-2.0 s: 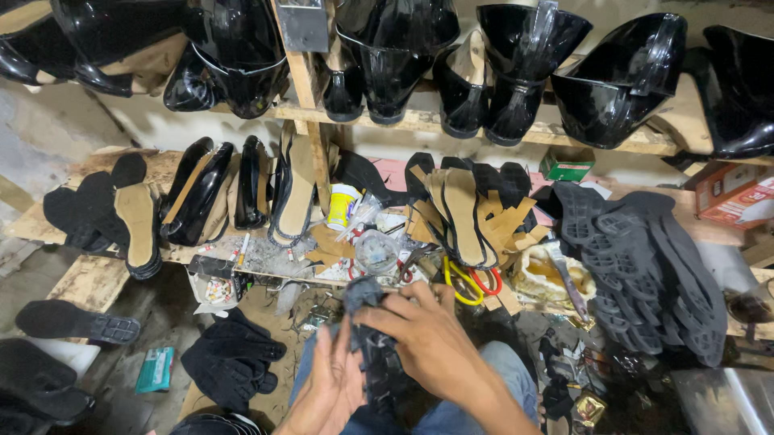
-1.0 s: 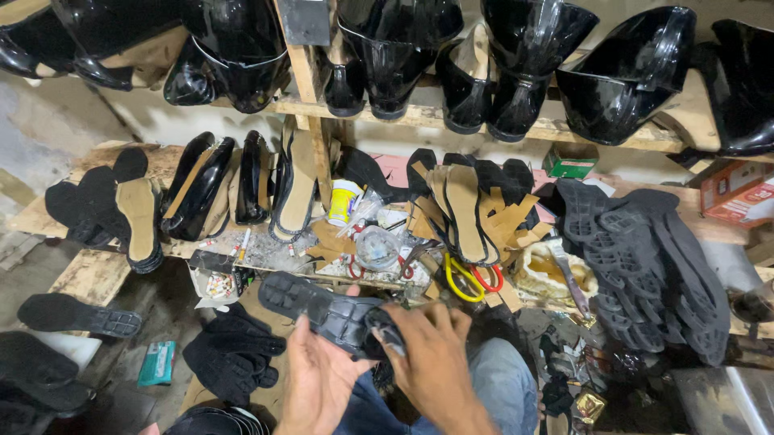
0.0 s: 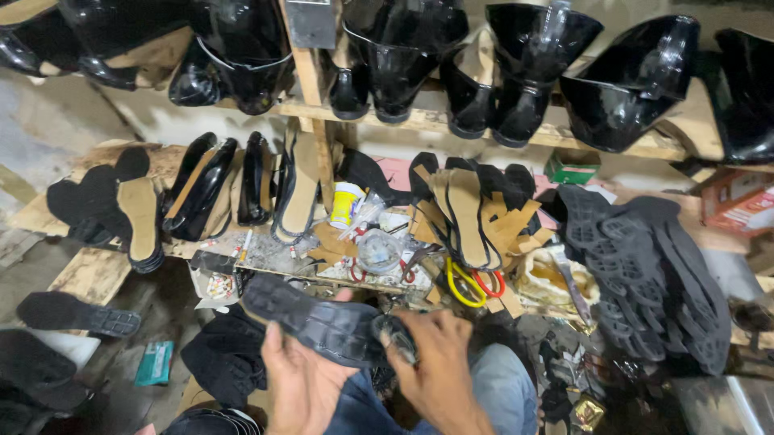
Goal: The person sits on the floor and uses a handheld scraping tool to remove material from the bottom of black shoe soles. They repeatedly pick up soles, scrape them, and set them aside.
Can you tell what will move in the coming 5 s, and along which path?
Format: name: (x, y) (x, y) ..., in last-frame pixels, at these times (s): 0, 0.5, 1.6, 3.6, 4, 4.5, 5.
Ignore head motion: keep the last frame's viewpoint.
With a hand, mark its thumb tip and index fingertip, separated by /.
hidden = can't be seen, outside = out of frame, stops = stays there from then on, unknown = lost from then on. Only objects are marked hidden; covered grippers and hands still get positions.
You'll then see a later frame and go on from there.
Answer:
dark handheld scrubbing tool: (397, 337) (349, 347) (378, 337) (618, 218) (660, 220) (443, 373) (382, 247)
black rubber shoe sole: (317, 321) (321, 315) (274, 317) hidden hidden hidden hidden
black rubber shoe sole: hidden hidden hidden (687, 275) (704, 281) (394, 312) (326, 357)
left hand: (272, 322)/(326, 295) (273, 341)/(353, 308) (283, 328)/(259, 292) (240, 328)/(214, 305) (276, 327)/(252, 300) (391, 306)/(405, 292) (334, 365)/(317, 329)
right hand: (386, 347)/(394, 314) (357, 364)/(338, 325) (370, 344)/(373, 311) (598, 224)/(640, 202) (644, 222)/(674, 208) (452, 397)/(458, 343) (384, 258)/(387, 237)

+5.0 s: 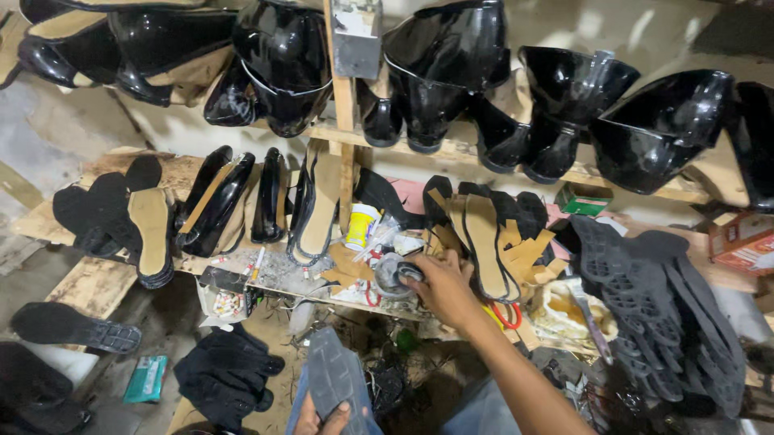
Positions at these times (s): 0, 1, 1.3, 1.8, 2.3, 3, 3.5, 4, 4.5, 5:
dark handheld scrubbing tool: (402, 273) (417, 339) (432, 339) (432, 341) (455, 345) (444, 349) (426, 373) (419, 382) (475, 360) (461, 358)
black rubber shoe sole: (337, 384) (385, 343) (405, 369) (406, 383) (394, 338) (369, 332) (359, 326) (344, 322) (406, 299) (403, 372)
left hand: (346, 394)/(329, 354) (405, 366)/(382, 314) (409, 382)/(394, 321) (400, 388)/(386, 325) (399, 357)/(382, 317) (385, 358)/(367, 320) (381, 366)/(366, 329) (365, 348)/(332, 314) (385, 360)/(352, 310) (407, 370)/(394, 333)
right hand: (404, 284)/(407, 263) (400, 343)/(409, 316) (412, 342)/(421, 309) (426, 360)/(426, 316) (444, 347)/(456, 330) (431, 353)/(436, 334) (412, 377)/(411, 342) (415, 395)/(414, 355) (453, 365)/(464, 341) (441, 369)/(455, 332)

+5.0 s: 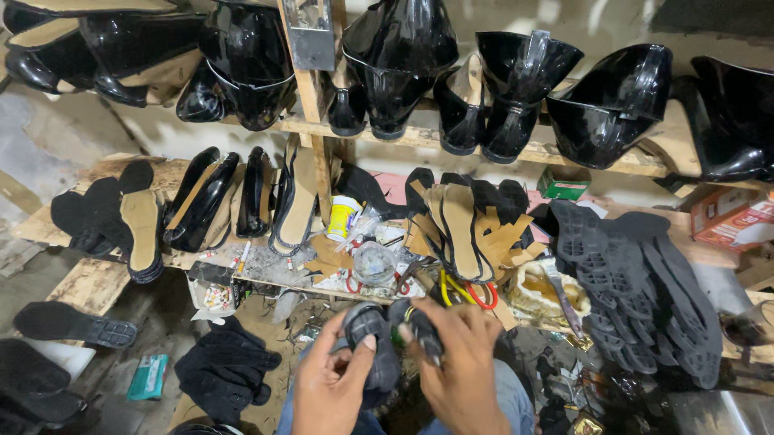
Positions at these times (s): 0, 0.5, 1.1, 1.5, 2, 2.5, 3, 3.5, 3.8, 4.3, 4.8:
dark handheld scrubbing tool: (417, 327) (411, 322) (389, 333) (386, 341) (376, 359) (389, 320) (374, 323) (379, 371) (377, 371) (420, 328) (354, 349)
black rubber shoe sole: (373, 348) (373, 337) (373, 358) (341, 330) (349, 324) (382, 365) (388, 370) (342, 323) (327, 322) (308, 333) (262, 339)
left hand: (375, 346)/(364, 312) (361, 324)/(342, 307) (362, 353)/(340, 314) (344, 340)/(310, 309) (322, 331)/(350, 308) (335, 343)/(367, 327) (332, 342)/(364, 329) (319, 333)/(329, 307) (323, 337)/(316, 308) (297, 335)/(292, 309) (284, 346)/(236, 319)
right hand: (400, 339)/(410, 303) (401, 329)/(411, 307) (378, 345)/(384, 316) (381, 355)/(383, 322) (370, 355)/(375, 325) (378, 330)/(380, 299) (385, 342)/(370, 307) (378, 382)/(379, 342) (375, 378)/(381, 343) (405, 335)/(415, 311) (346, 354)/(352, 328)

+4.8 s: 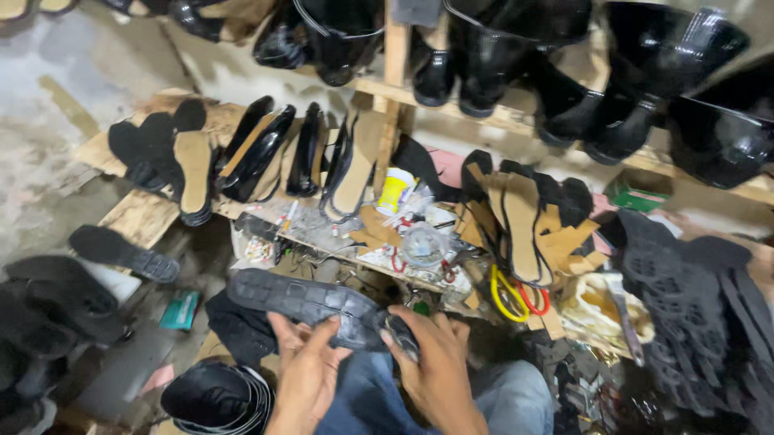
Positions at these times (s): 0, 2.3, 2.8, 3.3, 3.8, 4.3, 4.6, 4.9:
dark handheld scrubbing tool: (400, 334) outside (549, 366) (447, 245) (429, 236) (439, 291) (468, 287) (461, 307)
black rubber shoe sole: hidden (769, 340) (462, 299) (351, 324) (347, 325) (403, 319) (415, 328) (406, 331)
left hand: (331, 318)/(285, 282) (265, 288)/(246, 280) (475, 339)/(457, 276) (351, 336)/(354, 313) (345, 338)/(348, 307) (405, 334)/(402, 271) (411, 347)/(418, 276) (401, 350)/(402, 277)
right hand: (392, 337)/(401, 312) outside (528, 385)/(566, 337) (441, 256)/(444, 237) (433, 245)/(443, 232) (422, 296)/(432, 269) (448, 289)/(464, 260) (453, 321)/(462, 280)

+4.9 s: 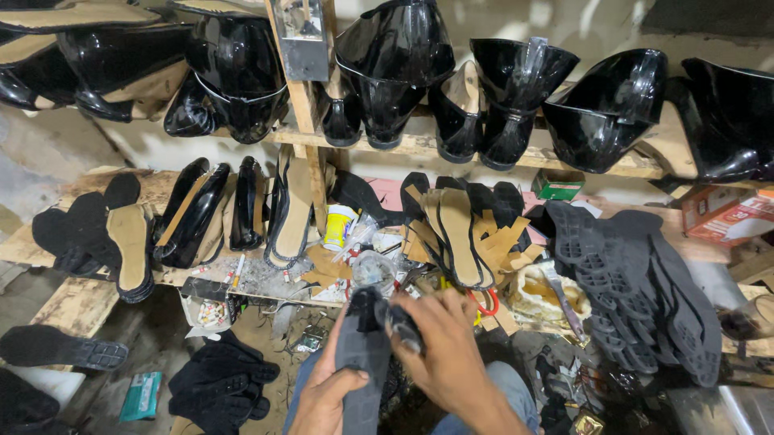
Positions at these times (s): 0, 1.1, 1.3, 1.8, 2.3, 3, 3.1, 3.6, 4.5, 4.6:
dark handheld scrubbing tool: (400, 325) (426, 318) (393, 303) (431, 343) (388, 372) (391, 362) (379, 378) (374, 362) (396, 335) (401, 335)
black rubber shoe sole: (363, 360) (369, 360) (378, 366) (348, 335) (316, 321) (278, 316) (282, 311) (356, 348) (364, 351) (375, 372)
left hand: (360, 380)/(353, 308) (371, 371)/(350, 322) (376, 380)/(350, 327) (350, 341)/(333, 310) (337, 339)/(318, 306) (343, 347)/(287, 312) (345, 341)/(313, 313) (363, 362)/(346, 314) (365, 356)/(346, 322) (371, 366)/(351, 335)
right hand: (396, 340)/(396, 300) (411, 322)/(420, 300) (390, 318)/(387, 284) (423, 340)/(428, 322) (408, 389)/(377, 355) (380, 381)/(379, 346) (372, 394)/(372, 355) (395, 375)/(376, 345) (384, 354)/(395, 317) (389, 350)/(396, 316)

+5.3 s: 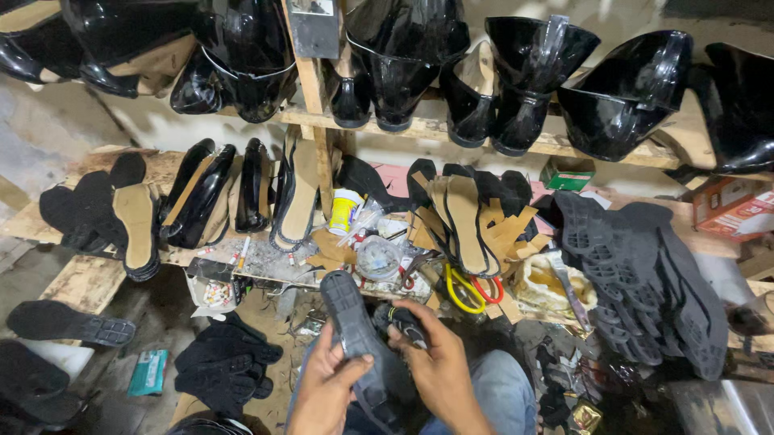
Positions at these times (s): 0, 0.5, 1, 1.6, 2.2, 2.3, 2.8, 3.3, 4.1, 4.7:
dark handheld scrubbing tool: (402, 324) (388, 337) (375, 358) (393, 310) (387, 361) (385, 349) (385, 340) (415, 336) (389, 333) (418, 316)
black rubber shoe sole: (366, 348) (342, 327) (333, 312) (381, 345) (368, 330) (365, 329) (367, 327) (312, 314) (348, 316) (241, 359)
left hand: (369, 359)/(349, 312) (346, 344)/(329, 304) (344, 333)/(335, 298) (341, 349)/(372, 321) (323, 346)/(351, 325) (327, 345)/(354, 324) (351, 349)/(354, 323) (342, 339)/(301, 289) (363, 349)/(356, 317) (238, 377)/(226, 357)
right hand: (392, 337)/(393, 307) (402, 356)/(378, 317) (383, 375)/(373, 332) (391, 320)/(391, 285) (401, 374)/(374, 334) (397, 367)/(380, 324) (392, 359)/(382, 313) (415, 354)/(414, 315) (378, 342)/(389, 309) (409, 328)/(409, 296)

